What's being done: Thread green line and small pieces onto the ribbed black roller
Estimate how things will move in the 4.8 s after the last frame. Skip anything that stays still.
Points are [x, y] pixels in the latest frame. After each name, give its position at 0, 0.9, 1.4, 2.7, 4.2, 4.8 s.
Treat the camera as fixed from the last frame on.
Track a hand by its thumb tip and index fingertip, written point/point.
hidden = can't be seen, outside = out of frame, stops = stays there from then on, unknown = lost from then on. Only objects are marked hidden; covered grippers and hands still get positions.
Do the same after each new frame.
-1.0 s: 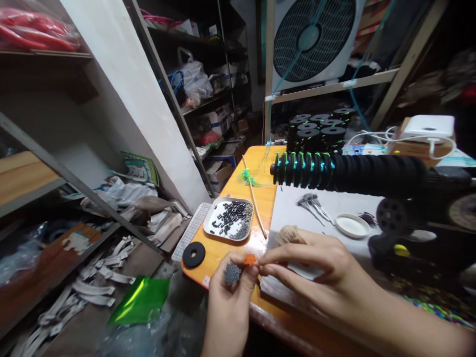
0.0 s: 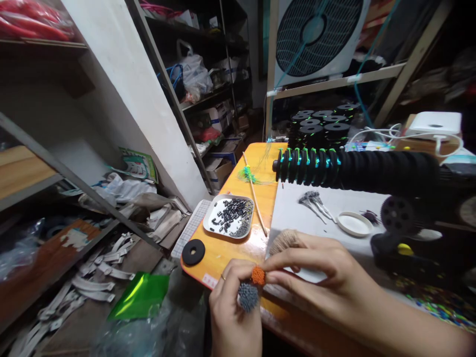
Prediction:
bundle of grey stoppers on wires: [248, 297] [226, 290] [226, 288] [209, 263] [254, 274] [231, 274]
bundle of orange stoppers on wires: [258, 277] [238, 275] [239, 275] [218, 256] [228, 249] [228, 249]
left hand: [258, 276]/[267, 283] [247, 276]/[250, 297] [247, 278]/[248, 291] [219, 256]/[222, 263] [261, 278]/[250, 261] [246, 273]/[239, 270]
right hand: [270, 272]/[264, 280] [263, 290]/[265, 291] [269, 287]/[278, 299] [277, 263]/[270, 273] [272, 270]/[268, 280] [272, 275]/[266, 288]

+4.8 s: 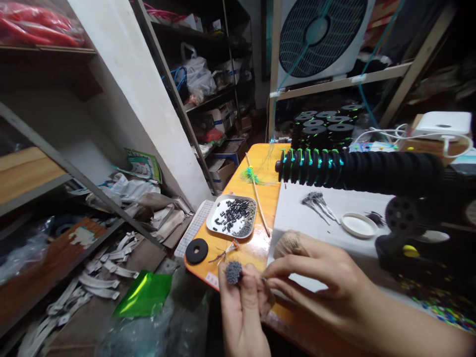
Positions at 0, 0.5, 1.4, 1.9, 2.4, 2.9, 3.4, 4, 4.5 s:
bundle of grey stoppers on wires: [234, 272] [229, 279] [208, 306] [228, 293] [243, 284] [255, 277] [256, 286] [231, 288] [242, 304]
left hand: [248, 271]/[242, 269] [243, 274]/[243, 286] [224, 300]/[237, 305] [216, 341]/[225, 346] unknown
right hand: [274, 274]/[268, 285] [265, 289]/[274, 301] [274, 280]/[268, 289] [285, 298]/[261, 295] [288, 271]/[272, 276] [273, 269]/[269, 279] [275, 279]/[266, 285] [274, 279]/[269, 293] [269, 289]/[275, 304]

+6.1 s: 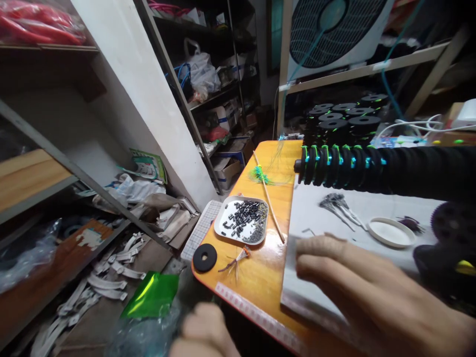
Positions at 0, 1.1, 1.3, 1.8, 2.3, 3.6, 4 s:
bundle of grey stoppers on wires: hidden [234, 263] [239, 290] [243, 304] [243, 304] [242, 317] [255, 302]
thin line with small black pieces: hidden [269, 272] [277, 300] [289, 318] [287, 318] [300, 312] hidden
right hand: [308, 299]/[290, 287] [309, 295]/[309, 314] [310, 309]/[307, 329] [321, 309]/[319, 339] [319, 311]/[320, 342] [319, 320]/[294, 312] [317, 330]/[299, 315]

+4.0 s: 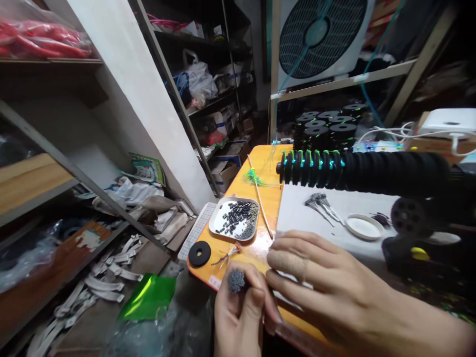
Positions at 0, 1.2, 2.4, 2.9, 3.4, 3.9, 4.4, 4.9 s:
bundle of grey stoppers on wires: [237, 281] [213, 269] [255, 277] [235, 271] [222, 268] [224, 272] [238, 305] [232, 294]
left hand: [256, 280]/[259, 292] [236, 263]/[235, 259] [259, 274]/[250, 263] [249, 269]/[247, 269] [236, 265]/[246, 280] [237, 269]/[246, 278] [242, 287]/[249, 292] [246, 288]/[249, 290]
right hand: [281, 295]/[271, 288] [273, 284]/[271, 294] [273, 269]/[265, 280] [274, 271]/[267, 283] [273, 281]/[264, 291] [273, 273]/[268, 286] [265, 277]/[262, 292] [271, 275]/[265, 290]

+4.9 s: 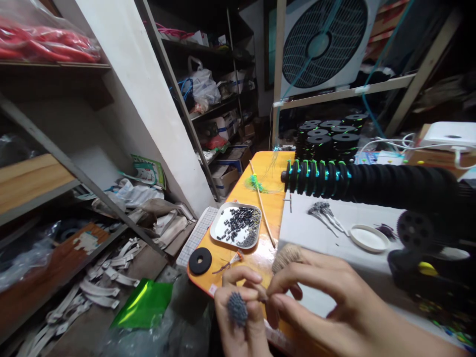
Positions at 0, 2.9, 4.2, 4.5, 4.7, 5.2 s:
bundle of grey stoppers on wires: [237, 308] hidden hidden [231, 278] [248, 242] [295, 205]
thin line with small black pieces: hidden hidden hidden [281, 206] [298, 197] [300, 198]
right hand: [278, 288]/[272, 305] [274, 292]/[266, 300] [284, 229]/[269, 226] [402, 140]/[375, 129] outside unknown

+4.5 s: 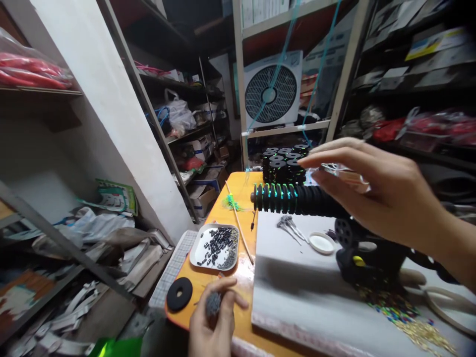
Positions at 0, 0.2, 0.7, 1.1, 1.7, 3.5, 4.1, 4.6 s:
bundle of grey stoppers on wires: [213, 303] [227, 262] [263, 222] [257, 276] hidden outside [201, 300] [208, 298]
thin line with small black pieces: [252, 224] [263, 216] [265, 217] [266, 217] [254, 224] stops
left hand: [235, 289]/[233, 285] [244, 249]/[246, 241] [288, 214]/[284, 222] [276, 263]/[278, 281] unknown
right hand: [313, 176]/[299, 169] [352, 175]/[336, 167] [383, 202]/[365, 197] [322, 199]/[305, 195] [272, 196]/[260, 178] [269, 315]/[266, 318] [279, 333]/[261, 334] [271, 302]/[261, 309]

